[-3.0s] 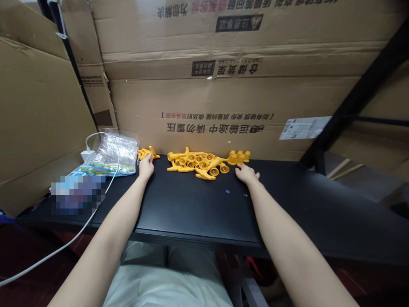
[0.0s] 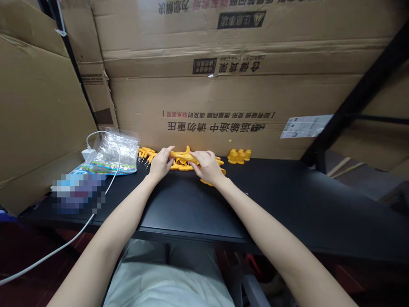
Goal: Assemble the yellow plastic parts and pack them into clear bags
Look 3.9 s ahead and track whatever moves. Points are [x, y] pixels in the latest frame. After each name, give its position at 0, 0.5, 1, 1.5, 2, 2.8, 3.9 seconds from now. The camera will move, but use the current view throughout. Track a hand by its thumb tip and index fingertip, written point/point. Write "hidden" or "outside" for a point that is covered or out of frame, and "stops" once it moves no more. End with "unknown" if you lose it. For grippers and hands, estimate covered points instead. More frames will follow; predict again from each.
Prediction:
left hand: [173, 157]/[175, 146] [176, 159]/[179, 148] [177, 161]/[178, 151] [178, 161]/[180, 151] [178, 161]/[181, 151] [178, 163]/[180, 157] [166, 163]/[169, 159]
right hand: [191, 162]/[188, 154] [192, 163]/[191, 159] [191, 163]/[190, 159] [194, 163]/[191, 158] [191, 164]/[190, 161] [194, 165]/[191, 163] [237, 153]/[240, 152]

